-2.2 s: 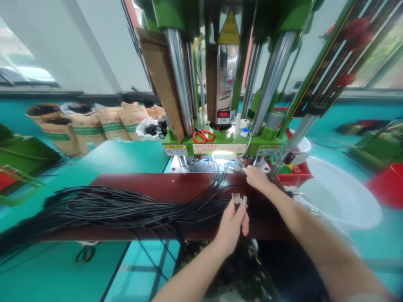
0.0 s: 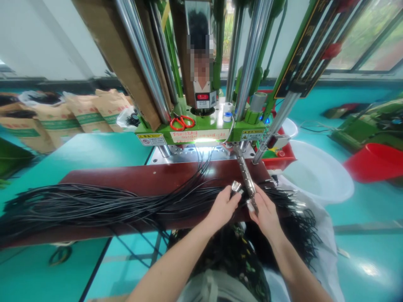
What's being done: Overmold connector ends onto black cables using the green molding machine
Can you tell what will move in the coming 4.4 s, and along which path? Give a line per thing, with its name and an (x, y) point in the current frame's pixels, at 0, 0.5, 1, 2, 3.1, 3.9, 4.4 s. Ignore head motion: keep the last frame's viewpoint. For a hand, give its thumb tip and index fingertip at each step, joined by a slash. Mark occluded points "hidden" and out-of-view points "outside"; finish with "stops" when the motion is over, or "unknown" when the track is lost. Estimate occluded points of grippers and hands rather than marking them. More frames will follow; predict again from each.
long metal connector fixture bar: (246, 179) (240, 177) (246, 180) (242, 179) (240, 181) (228, 178) (228, 178)
bunch of black cables with connectors: (234, 195) (236, 194) (233, 191) (234, 196) (225, 199) (214, 200) (213, 198)
left hand: (241, 192)/(236, 196) (244, 194)/(241, 198) (240, 188)/(235, 191) (232, 179)/(230, 186) (224, 180)/(224, 187) (222, 191)/(220, 191) (220, 187)/(218, 192)
right hand: (255, 192)/(250, 183) (248, 197)/(245, 185) (254, 193)/(250, 184) (252, 194)/(247, 186) (248, 188)/(245, 184) (223, 191)/(216, 185) (220, 195)/(214, 183)

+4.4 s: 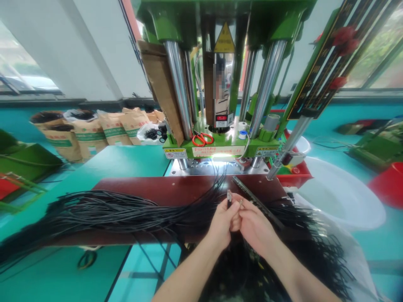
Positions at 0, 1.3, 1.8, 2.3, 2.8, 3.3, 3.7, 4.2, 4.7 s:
bunch of black cables with connectors: (233, 212) (248, 220) (245, 221) (246, 220) (245, 221) (246, 220) stops
left hand: (240, 201)/(237, 206) (248, 204)/(246, 211) (245, 204)/(242, 211) (242, 199)/(239, 207) (245, 200)/(240, 208) (242, 193)/(236, 211) (244, 193)/(232, 207) (243, 200)/(240, 197) (244, 204)/(242, 207)

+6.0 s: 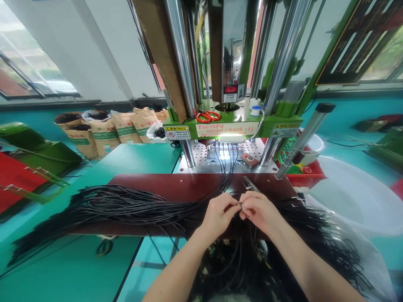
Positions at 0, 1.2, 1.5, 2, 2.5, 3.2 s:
long metal connector fixture bar: (253, 188) (253, 188) (253, 188) (253, 188) (253, 188) (266, 201)
bunch of black cables with connectors: (242, 222) (238, 223) (234, 221) (235, 212) (236, 216) (256, 218)
left hand: (239, 206)/(237, 209) (234, 206)/(231, 209) (230, 204)/(226, 207) (216, 197)/(216, 202) unknown
right hand: (243, 205)/(243, 202) (236, 205)/(237, 205) (232, 200)/(233, 201) (203, 208)/(197, 213) (206, 220)/(204, 221) (279, 218)/(270, 203)

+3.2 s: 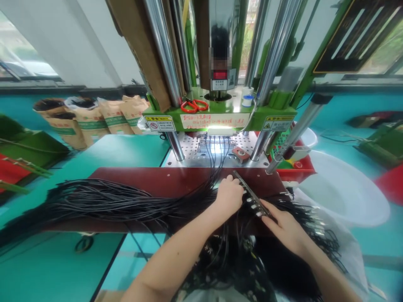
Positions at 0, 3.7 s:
long metal connector fixture bar: (254, 197) (243, 192)
bunch of black cables with connectors: (242, 215) (225, 186)
bunch of black cables with molded ends: (214, 174) (222, 162)
left hand: (242, 194)/(239, 195) (230, 153)/(236, 155)
right hand: (266, 215)/(258, 199) (239, 129)/(236, 132)

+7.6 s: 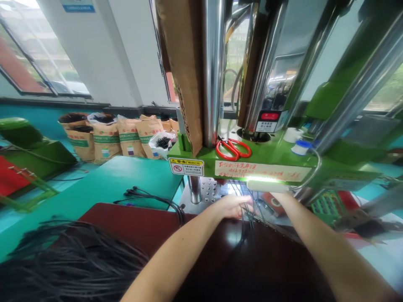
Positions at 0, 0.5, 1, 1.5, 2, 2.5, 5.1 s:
bunch of black cables with connectors: (244, 225) (245, 215) (243, 217) (243, 217) (242, 219) (243, 218) (248, 239)
left hand: (252, 197)/(251, 204) (228, 188)/(228, 182) (238, 185)/(234, 182) (235, 186)/(236, 184) (242, 188)/(242, 187) (247, 190)/(245, 180) outside/(155, 301)

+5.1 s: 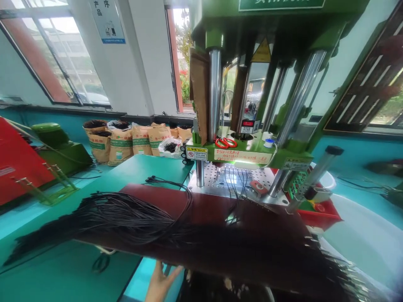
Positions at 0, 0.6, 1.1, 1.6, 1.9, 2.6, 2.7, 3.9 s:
left hand: (178, 263)/(170, 249) (175, 262)/(166, 252) (175, 262)/(167, 254) (175, 264)/(166, 257) (175, 264)/(164, 256) outside/(234, 294) outside/(282, 264) outside

